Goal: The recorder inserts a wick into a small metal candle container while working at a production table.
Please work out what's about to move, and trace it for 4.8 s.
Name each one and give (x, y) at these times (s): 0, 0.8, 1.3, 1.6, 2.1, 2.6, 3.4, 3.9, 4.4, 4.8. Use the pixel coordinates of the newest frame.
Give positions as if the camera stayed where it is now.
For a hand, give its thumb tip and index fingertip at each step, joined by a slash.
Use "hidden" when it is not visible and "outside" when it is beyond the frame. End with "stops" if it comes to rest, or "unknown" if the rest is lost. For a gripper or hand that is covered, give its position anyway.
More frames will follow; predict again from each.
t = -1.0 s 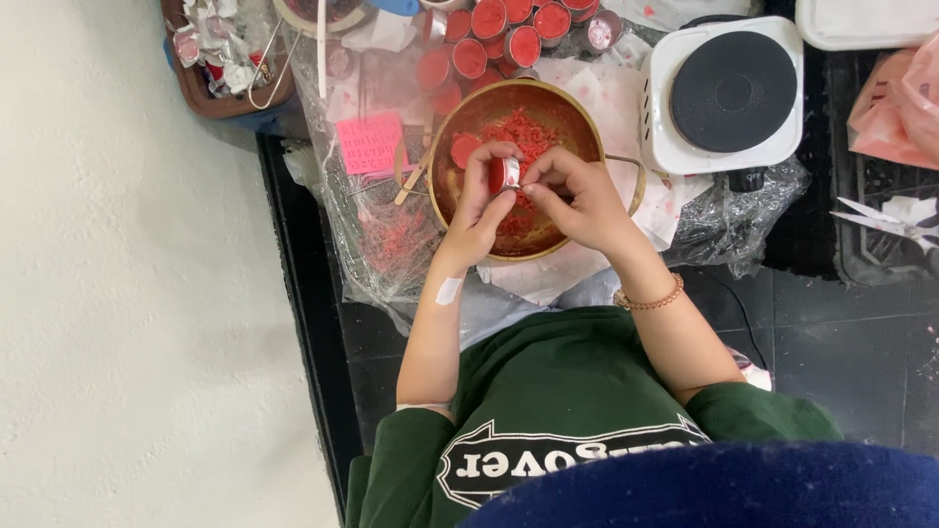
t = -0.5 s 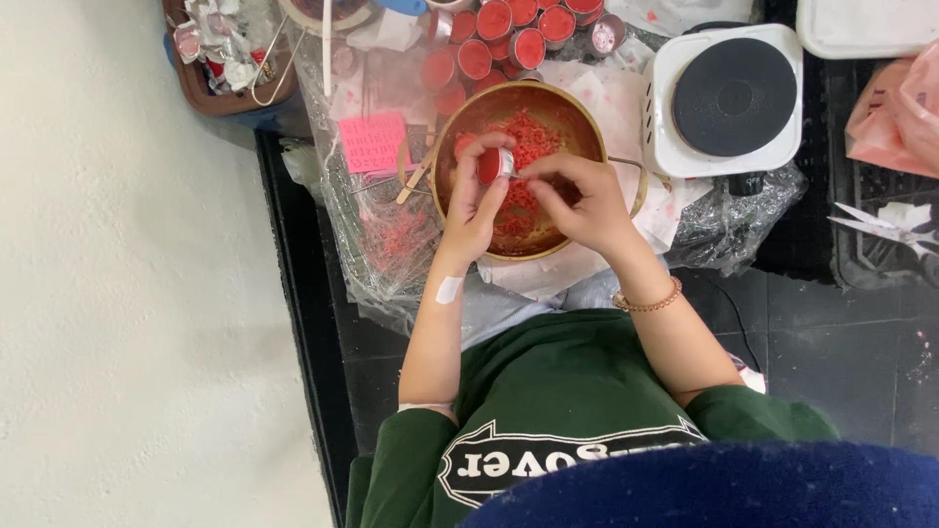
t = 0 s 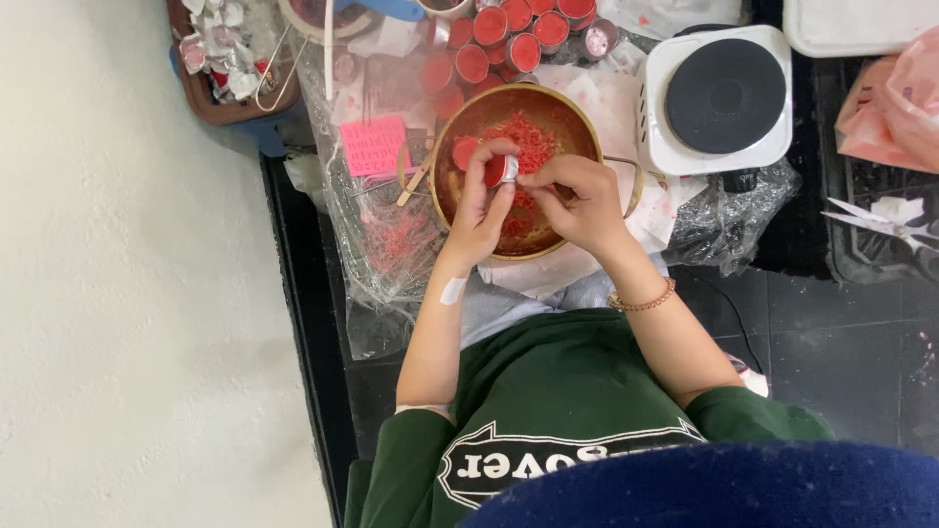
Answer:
red tealight candle in metal cup: (502, 170) (503, 177) (497, 190) (494, 190) (498, 187) (494, 190) (495, 185) (493, 186) (500, 188) (492, 187)
left hand: (512, 186)/(509, 148) (519, 196)/(509, 162) (519, 195)/(508, 176) (519, 191)/(506, 164) (514, 195)/(505, 155) (517, 188)/(502, 161) (490, 178)/(500, 124) (484, 179)/(492, 134) (490, 187)/(497, 134) (484, 178)/(477, 147)
right hand: (530, 187)/(530, 181) (532, 192)/(532, 189) (531, 194)/(530, 191) (533, 190)/(534, 190) (530, 198)/(531, 197) (532, 190)/(534, 189) (540, 178)/(525, 141) (535, 179)/(526, 147) (540, 172)/(539, 128) (530, 182)/(534, 171)

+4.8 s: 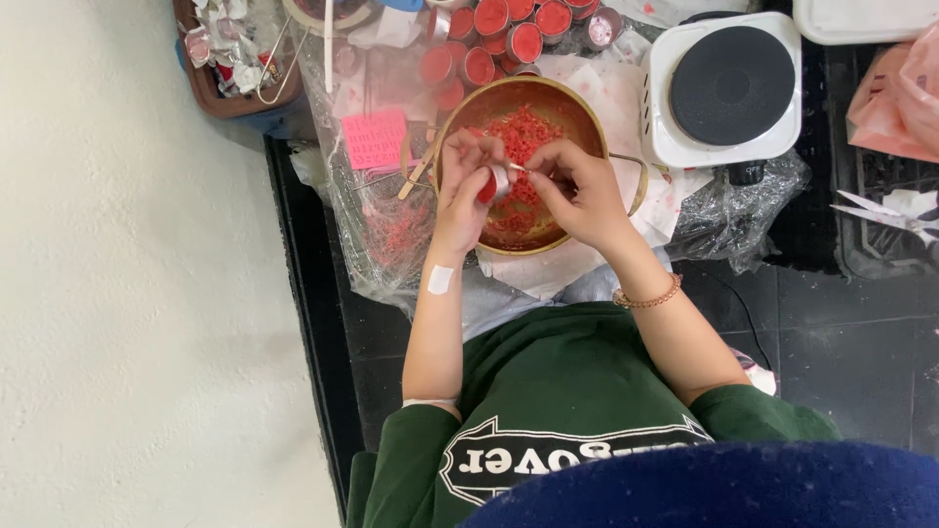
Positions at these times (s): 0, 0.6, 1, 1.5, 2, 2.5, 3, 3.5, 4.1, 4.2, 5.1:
red tealight candle in metal cup: (493, 183) (497, 163) (496, 161) (482, 171) (485, 173) (480, 183) (488, 170) (496, 159) (491, 166) (490, 167) (487, 188)
short white candle wick: (516, 167) (513, 176) (513, 174) (502, 174) (505, 180) (501, 180) (507, 179) (511, 175) hidden hidden hidden
left hand: (485, 175)/(478, 142) (489, 184)/(494, 143) (510, 182)/(491, 160) (504, 181)/(477, 170) (506, 189)/(481, 165) (508, 186)/(479, 168) (506, 188)/(471, 138) (512, 182)/(498, 151) (505, 180)/(482, 176) (505, 181)/(483, 178) (509, 196)/(462, 110)
right hand: (532, 178)/(536, 167) (529, 182)/(525, 173) (530, 181)/(526, 171) (514, 182)/(510, 175) (517, 190)/(515, 182) (513, 186)/(511, 181) (520, 187)/(517, 181) (525, 181)/(522, 176) stops

